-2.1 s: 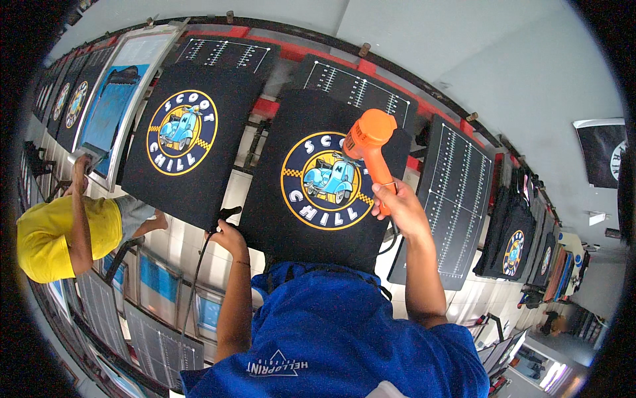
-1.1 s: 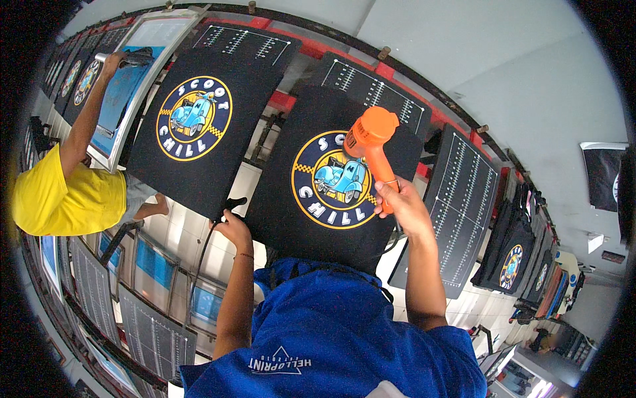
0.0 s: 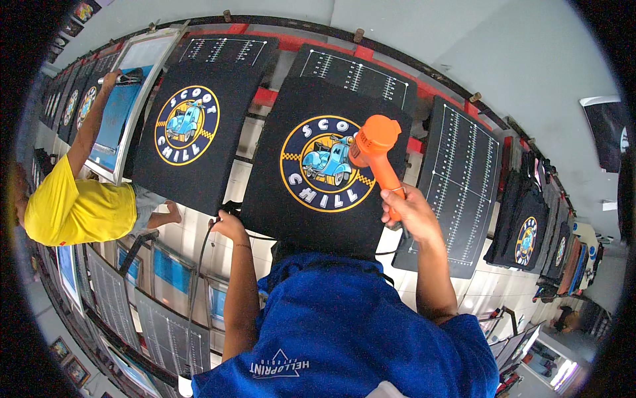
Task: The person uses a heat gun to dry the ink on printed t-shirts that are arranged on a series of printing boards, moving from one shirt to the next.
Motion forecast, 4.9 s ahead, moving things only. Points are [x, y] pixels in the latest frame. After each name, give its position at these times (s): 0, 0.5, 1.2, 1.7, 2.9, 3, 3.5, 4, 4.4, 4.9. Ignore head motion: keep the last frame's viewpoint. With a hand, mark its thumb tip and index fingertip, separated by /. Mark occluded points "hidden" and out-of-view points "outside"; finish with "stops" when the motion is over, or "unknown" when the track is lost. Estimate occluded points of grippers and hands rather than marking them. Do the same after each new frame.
orange heat gun: [375, 146] [365, 134] [333, 128] [334, 130] [313, 145] [313, 146] [319, 152] [327, 160] [338, 162] [341, 151]
left hand: [220, 209]/[213, 216] [195, 207]/[188, 213] [182, 193]/[181, 203] stops
right hand: [384, 190]/[384, 195] [367, 176]/[366, 183] [339, 174]/[341, 181] [340, 173]/[342, 181] [321, 192]/[325, 198] [322, 193]/[326, 200] [324, 202]/[329, 206] [333, 208]/[337, 212] [344, 210]/[347, 213] [344, 200]/[347, 205]

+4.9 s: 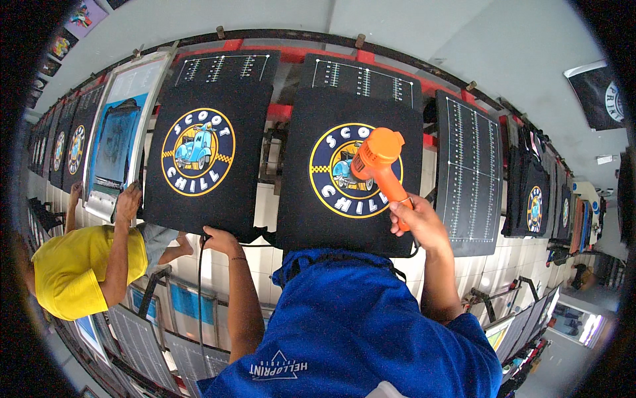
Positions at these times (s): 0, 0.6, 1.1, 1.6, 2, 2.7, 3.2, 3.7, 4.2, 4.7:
orange heat gun: [378, 158] [357, 149] [374, 145] [399, 170] [402, 178] [368, 173] [403, 178] [408, 160] [393, 156] [392, 135]
right hand: [390, 205]/[390, 208] [373, 194]/[372, 198] [383, 190]/[382, 194] [408, 214]/[405, 218] [408, 224]/[406, 224] [379, 223]/[378, 224] [404, 223]/[402, 223] [411, 203]/[407, 209] [397, 202]/[394, 205] [395, 176]/[391, 181]

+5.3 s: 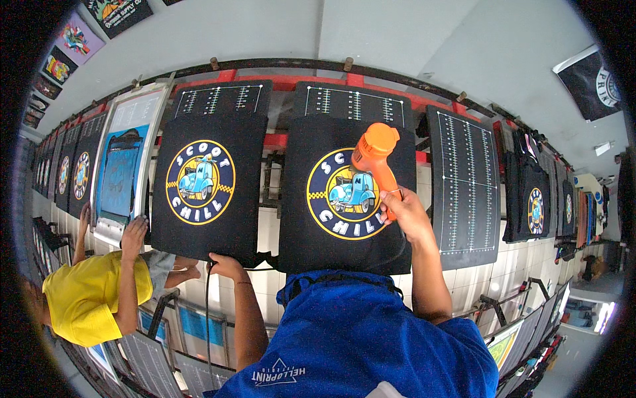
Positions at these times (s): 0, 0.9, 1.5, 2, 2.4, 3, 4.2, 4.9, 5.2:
orange heat gun: [375, 153] [371, 153] [401, 194] [211, 178] [173, 140] [172, 142] [187, 142] [189, 154] [190, 160]
left hand: [210, 252]/[210, 261] [210, 252]/[211, 261] [203, 265]/[203, 270] [152, 273]/[153, 276] [128, 261]/[131, 263] [121, 245]/[128, 252] [129, 239]/[138, 241] [125, 237]/[135, 242] [125, 236]/[134, 240]
right hand: [383, 193]/[381, 197] [379, 196]/[378, 203] [394, 234]/[394, 233] [223, 219]/[231, 221] [178, 169]/[187, 178] [175, 171]/[183, 180] [184, 176]/[192, 184] [186, 188]/[195, 195] [185, 199]/[195, 205]

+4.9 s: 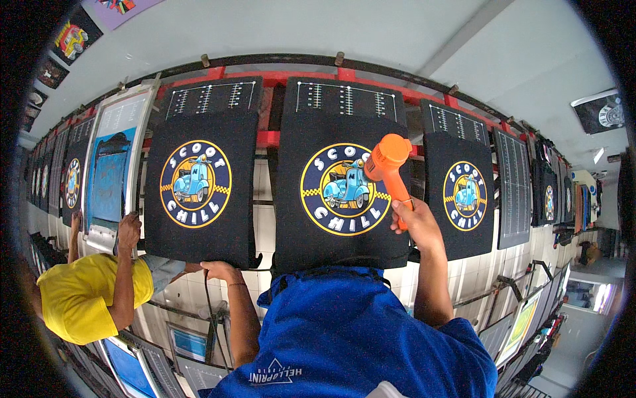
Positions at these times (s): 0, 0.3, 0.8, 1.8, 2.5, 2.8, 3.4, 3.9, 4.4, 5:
orange heat gun: [388, 162] [391, 170] [381, 161] [354, 157] [350, 158] [366, 167] [353, 183] [339, 183] [339, 171] [357, 162]
right hand: [397, 200]/[394, 206] [396, 211]/[396, 216] [391, 199]/[388, 204] [370, 198]/[369, 204] [369, 197]/[369, 203] [381, 207]/[381, 213] [374, 224]/[373, 227] [359, 226]/[359, 228] [358, 211]/[360, 215] [370, 202]/[370, 207]

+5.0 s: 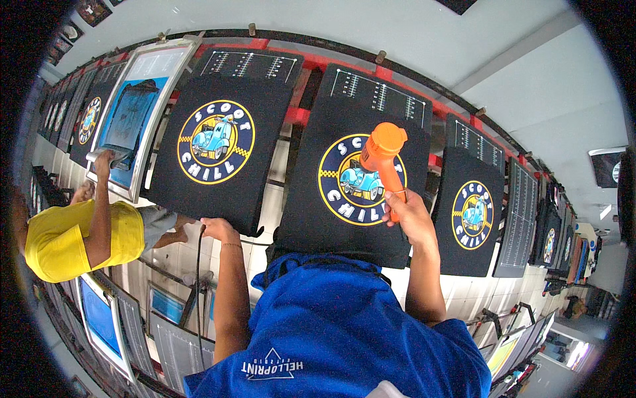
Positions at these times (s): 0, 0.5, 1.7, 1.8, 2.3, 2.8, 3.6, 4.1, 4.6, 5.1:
orange heat gun: [382, 151] [365, 170] [383, 182] [384, 183] [392, 184] [403, 188] [402, 180] [402, 179] [407, 195] [410, 190]
left hand: [202, 218]/[207, 223] [201, 218]/[207, 236] [200, 218]/[205, 236] [201, 217]/[206, 236] [200, 218]/[206, 236] [199, 218]/[206, 233] [203, 214]/[208, 220] [173, 215]/[177, 218] [174, 210]/[174, 222] [184, 214]/[187, 222]
right hand: [387, 192]/[385, 198] [378, 212]/[377, 216] [395, 226]/[394, 227] [395, 227]/[395, 228] [403, 227]/[401, 228] [409, 231]/[408, 232] [405, 220]/[402, 226] [401, 220]/[398, 224] [402, 236]/[400, 242] [406, 229]/[401, 236]

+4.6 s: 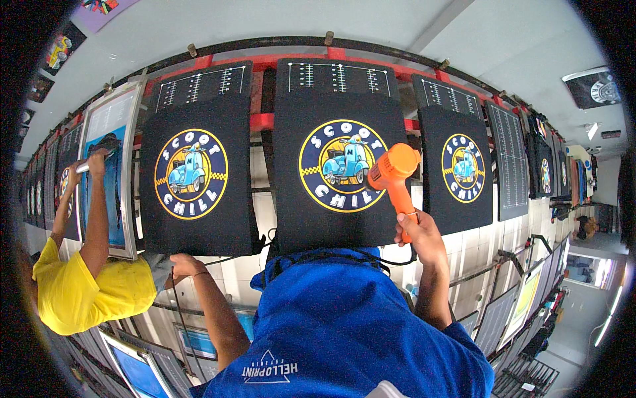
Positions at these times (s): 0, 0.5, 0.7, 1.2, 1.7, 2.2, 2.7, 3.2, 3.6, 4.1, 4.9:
orange heat gun: [394, 171] [395, 165] [395, 157] [389, 151] [379, 148] [363, 142] [381, 119] [345, 150] [343, 159] [251, 157] [158, 132]
left hand: [174, 252]/[178, 263] [184, 253]/[190, 259] [183, 250]/[189, 256] [185, 250]/[188, 260] [186, 249]/[184, 257] [188, 249]/[187, 256] [188, 246]/[188, 255] [189, 246]/[188, 256] [186, 271]/[188, 273] [133, 286]/[137, 275] [119, 254]/[127, 247]
right hand: [400, 213]/[399, 219] [402, 205]/[399, 213] [401, 197]/[399, 205] [396, 192]/[392, 197] [382, 190]/[382, 197] [380, 179]/[378, 187] [377, 158]/[376, 167] [361, 193]/[362, 199] [361, 201]/[361, 205] [262, 207]/[269, 204] [164, 164]/[175, 172]

